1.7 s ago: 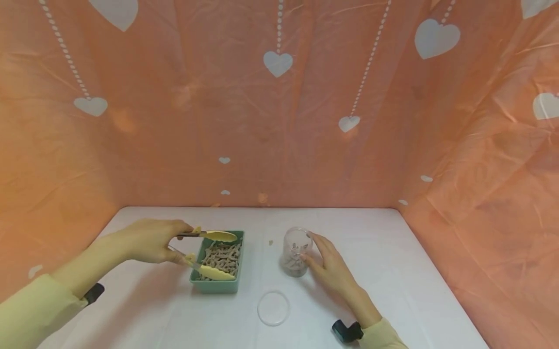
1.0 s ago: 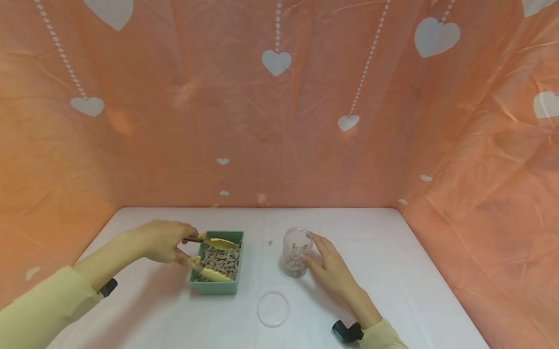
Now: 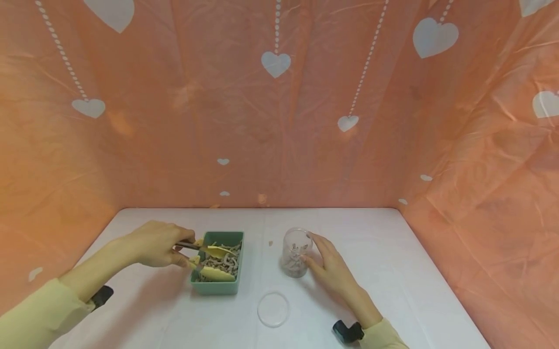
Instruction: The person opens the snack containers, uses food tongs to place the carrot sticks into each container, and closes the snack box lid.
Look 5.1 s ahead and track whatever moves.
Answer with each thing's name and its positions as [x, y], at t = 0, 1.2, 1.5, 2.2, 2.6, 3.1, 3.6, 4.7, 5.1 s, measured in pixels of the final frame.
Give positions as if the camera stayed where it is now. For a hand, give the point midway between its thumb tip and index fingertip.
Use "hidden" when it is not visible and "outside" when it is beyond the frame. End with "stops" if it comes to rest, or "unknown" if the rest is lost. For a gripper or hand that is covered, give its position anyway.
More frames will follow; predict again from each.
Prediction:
yellow-tipped metal tongs: [197, 255] [190, 251] [187, 247] [185, 243] [190, 239] [206, 229] [225, 222] [264, 220] [264, 225]
bunch of brownish snack sticks: hidden [220, 255] [219, 250] [217, 245] [222, 239] [239, 229] [259, 225] [297, 224] [295, 230]
left hand: [187, 261] [173, 255] [170, 251] [168, 248] [172, 242] [189, 231] [207, 225] [247, 222] [249, 225]

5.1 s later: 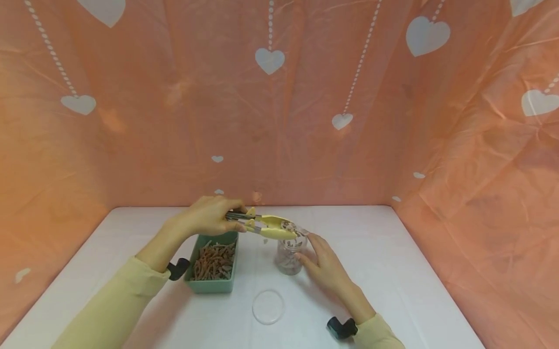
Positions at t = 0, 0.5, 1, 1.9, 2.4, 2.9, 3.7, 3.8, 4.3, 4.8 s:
yellow-tipped metal tongs: [259, 223] [259, 223] [258, 223] [219, 218] [191, 230] [188, 249] [198, 253] stops
left hand: [243, 223] [245, 223] [244, 223] [203, 221] [175, 234] [173, 254] [184, 255] stops

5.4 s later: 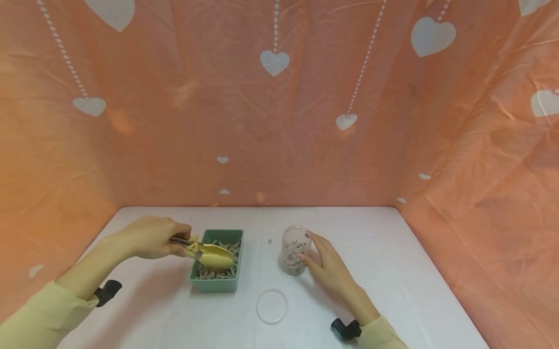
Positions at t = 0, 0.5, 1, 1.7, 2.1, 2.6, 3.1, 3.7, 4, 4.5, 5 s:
yellow-tipped metal tongs: [199, 251] [191, 249] [186, 235] [200, 223] [217, 216] [239, 213] [259, 218] [264, 227] [264, 227] [262, 226] [239, 225]
bunch of brownish snack sticks: [229, 259] [226, 255] [223, 242] [237, 232] [256, 225] [278, 222] [296, 228] [297, 237] hidden hidden hidden
left hand: [183, 253] [173, 252] [167, 240] [183, 226] [200, 220] [224, 215] [242, 220] [248, 228] [251, 228] [249, 225] [225, 225]

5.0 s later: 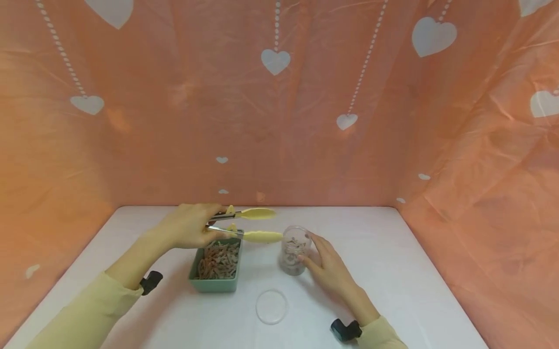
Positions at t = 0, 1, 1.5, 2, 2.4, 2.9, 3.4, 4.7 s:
yellow-tipped metal tongs: [239, 224] [184, 244] [181, 249] [189, 249] [195, 251] [197, 252] [198, 251] [195, 244]
left hand: [225, 224] [171, 245] [171, 248] [184, 248] [184, 251] [184, 254] [185, 253] [182, 246]

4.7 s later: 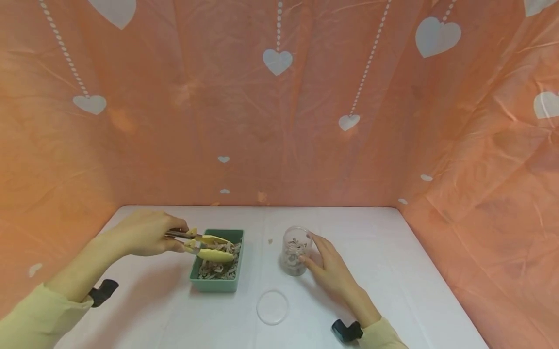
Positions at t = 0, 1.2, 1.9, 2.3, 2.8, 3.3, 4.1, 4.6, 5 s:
yellow-tipped metal tongs: [196, 244] [192, 236] [199, 230] [210, 223] [226, 217] [240, 213] [265, 208] [273, 218] [272, 224]
bunch of brownish snack sticks: [222, 248] [223, 238] [229, 232] [239, 226] [256, 221] [270, 217] [296, 214] [301, 222] [300, 227]
left hand: [183, 246] [176, 239] [183, 231] [195, 223] [209, 218] [226, 212] [250, 208] [258, 217] [258, 223]

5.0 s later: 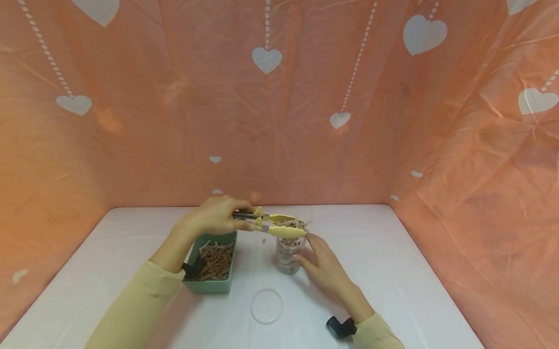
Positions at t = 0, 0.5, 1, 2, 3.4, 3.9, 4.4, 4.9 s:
yellow-tipped metal tongs: [266, 223] [264, 226] [263, 226] [266, 224] [249, 222] [261, 227] [245, 221] [204, 217]
left hand: [251, 222] [250, 226] [250, 224] [251, 226] [235, 222] [246, 225] [229, 223] [190, 227]

